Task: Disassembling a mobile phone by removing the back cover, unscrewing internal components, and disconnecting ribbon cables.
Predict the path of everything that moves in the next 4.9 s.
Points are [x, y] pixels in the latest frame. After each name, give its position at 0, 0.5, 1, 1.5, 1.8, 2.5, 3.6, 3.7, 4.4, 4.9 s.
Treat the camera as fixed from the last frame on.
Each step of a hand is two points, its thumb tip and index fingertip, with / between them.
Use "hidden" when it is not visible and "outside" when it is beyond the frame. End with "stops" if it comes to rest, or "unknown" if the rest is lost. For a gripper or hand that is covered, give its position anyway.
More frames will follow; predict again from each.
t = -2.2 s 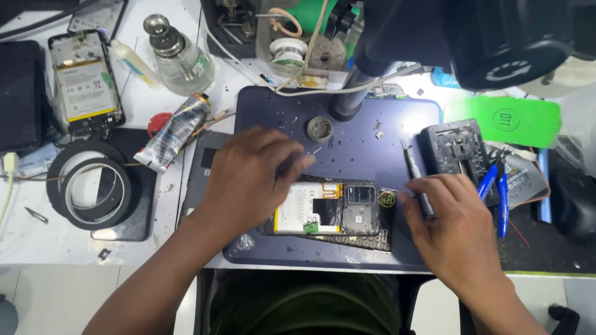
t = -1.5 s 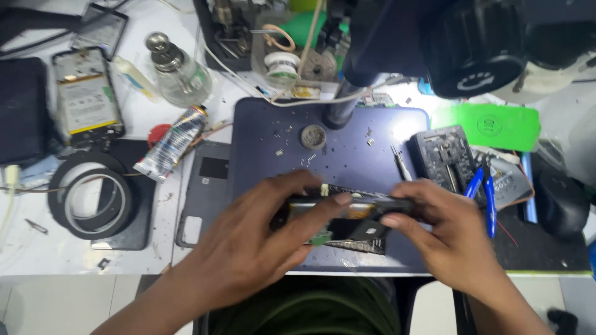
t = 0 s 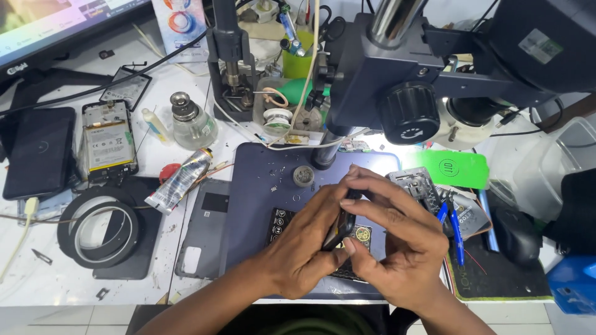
opened smartphone body: [343, 221] [343, 226] [345, 234] [359, 235] [365, 241] [332, 209] [330, 208] [329, 205] [359, 216] [306, 220]
left hand: [350, 247]/[361, 179] [340, 254]/[360, 186] [354, 256]/[353, 178] [360, 269]/[359, 190] [367, 275]/[368, 196] [330, 219]/[318, 182] [353, 226]/[344, 192] [357, 223]/[342, 193] [362, 247]/[341, 151] [310, 211]/[264, 150]
right hand: [347, 234]/[346, 203] [344, 242]/[344, 208] [353, 241]/[345, 220] [369, 254]/[375, 161] [379, 236]/[377, 158] [357, 227]/[352, 207] [354, 232]/[362, 205] [351, 233]/[360, 206] [348, 220]/[357, 213] [328, 253]/[325, 226]

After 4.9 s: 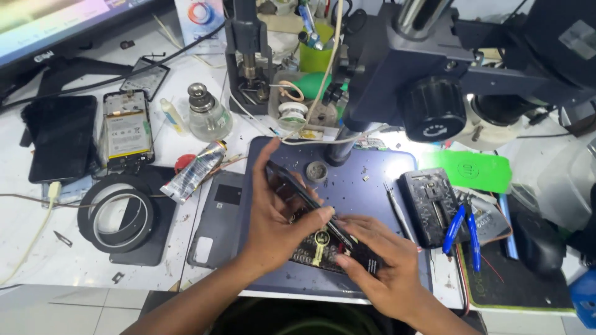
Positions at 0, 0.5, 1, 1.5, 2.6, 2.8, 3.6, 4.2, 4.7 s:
opened smartphone body: [321, 219] [328, 207] [339, 219] [300, 213] [311, 227] [316, 231] stops
black inner phone frame with camera cover: hidden hidden hidden [298, 208] [315, 214] [322, 218] [325, 221] [324, 220] [320, 218]
left hand: [325, 210]/[280, 146] [353, 233]/[312, 154] [358, 248]/[327, 185] [288, 199]/[279, 145] [274, 166]/[343, 174] [282, 169]/[351, 176] [282, 179]/[353, 187] [281, 173]/[352, 196] [283, 170]/[350, 182]
right hand: [342, 254]/[340, 226] [361, 224]/[354, 191] [382, 233]/[369, 207] [307, 265]/[328, 203] [359, 190]/[350, 193] [352, 191]/[341, 200] [348, 201]/[352, 201] [357, 199]/[357, 205] [364, 188]/[368, 194]

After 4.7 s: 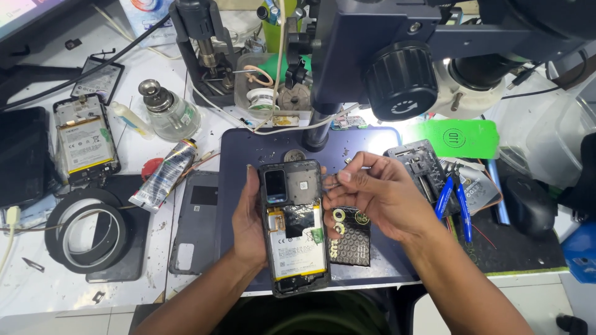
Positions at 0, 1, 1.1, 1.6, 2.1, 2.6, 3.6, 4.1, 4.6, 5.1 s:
opened smartphone body: [294, 228] [281, 202] [280, 200] [283, 207] [291, 209] [279, 217] [289, 220] [293, 223] [297, 230] [300, 225]
black inner phone frame with camera cover: [293, 216] [272, 191] [271, 189] [275, 196] [284, 199] [304, 197] [385, 173] stops
white phone battery with yellow edges: [297, 241] [286, 215] [285, 213] [288, 219] [295, 222] [288, 226] [291, 235] [294, 238] [297, 244] [303, 236]
small SIM card tray: [335, 184] [350, 147] stops
left hand: [252, 167]/[326, 170] [231, 157]/[302, 165] [225, 158]/[279, 143] [229, 165]/[276, 139] [236, 169]/[280, 144] [234, 166]/[300, 162] [253, 165]/[300, 150] [266, 166]/[309, 155] [277, 169]/[320, 162] [260, 167]/[304, 155]
right hand: [341, 175]/[346, 182] [319, 204]/[332, 204] [314, 224]/[320, 226] [319, 210]/[326, 220] [316, 200]/[318, 208] [335, 191]/[326, 192] [299, 205]/[300, 186] [287, 220]/[287, 195] [285, 221]/[288, 207] [273, 242]/[287, 222]

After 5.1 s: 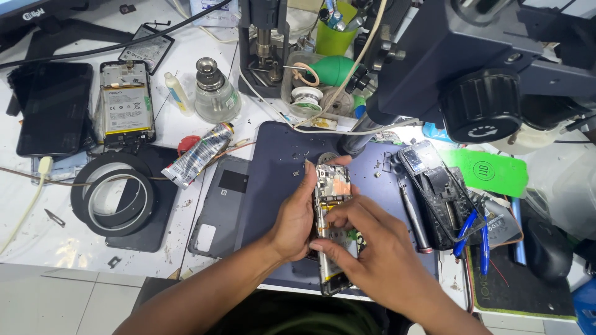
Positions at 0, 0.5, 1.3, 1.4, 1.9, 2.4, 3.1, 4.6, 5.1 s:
opened smartphone body: [335, 228] [336, 193] [329, 222] [326, 219] [323, 218] [322, 238] [290, 312] [334, 220] [336, 227]
white phone battery with yellow edges: [337, 240] [333, 238] [326, 235] [324, 232] [321, 232] [319, 253] outside [240, 154] [240, 154]
left hand: [307, 164]/[349, 161] [316, 176]/[332, 164] [296, 157]/[351, 155] [287, 158]/[341, 150] [284, 159]/[348, 161] [282, 192]/[354, 201] [248, 291]/[311, 284] [303, 160]/[369, 184] [318, 174]/[361, 196]
right hand: [315, 241]/[329, 223] [342, 220]/[347, 216] [400, 185]/[396, 172] [359, 221]/[366, 205] [351, 226]/[370, 244] [335, 257]/[353, 261] outside [384, 224]/[379, 221] [468, 222]/[465, 216]

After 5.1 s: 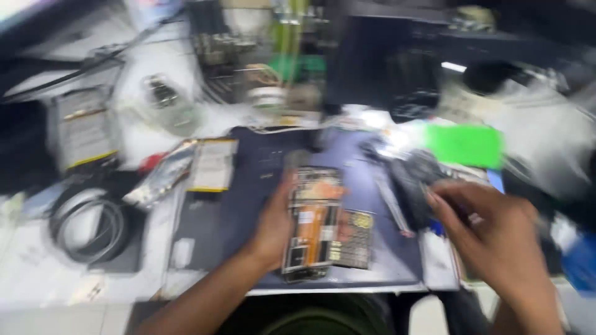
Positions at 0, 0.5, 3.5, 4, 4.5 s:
opened smartphone body: [313, 223] [309, 222] [310, 211] [311, 216] [304, 220]
left hand: [288, 175]/[333, 190] [284, 165]/[339, 188] [288, 159]/[336, 187] [287, 162]/[338, 188] [278, 163]/[333, 188]
right hand: [432, 200]/[430, 195] [477, 163]/[472, 162] unknown

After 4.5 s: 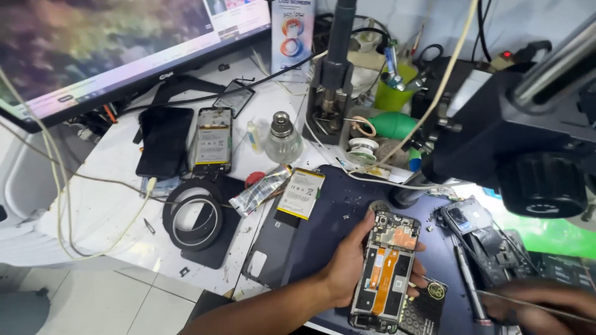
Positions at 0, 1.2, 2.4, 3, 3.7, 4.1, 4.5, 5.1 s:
opened smartphone body: [386, 272] [394, 275] [395, 282] [392, 283] [397, 254] [448, 298] [417, 275] [424, 278]
flat metal pry tool: [521, 302] [472, 275] [468, 267] [446, 272] [490, 284] [523, 294] [566, 306] [552, 312]
left hand: [371, 209]/[424, 250] [378, 216]/[429, 254] [391, 226]/[435, 271] [384, 238]/[387, 225] [359, 211]/[384, 192] outside/[460, 258] [428, 294]/[438, 242] [431, 293]/[445, 246]
right hand: [501, 305]/[479, 285] [438, 270]/[435, 278] [439, 265]/[432, 265] [422, 280]/[416, 283] outside/[427, 286] [464, 300]/[475, 315] [528, 285]/[491, 296] [504, 287]/[495, 280]

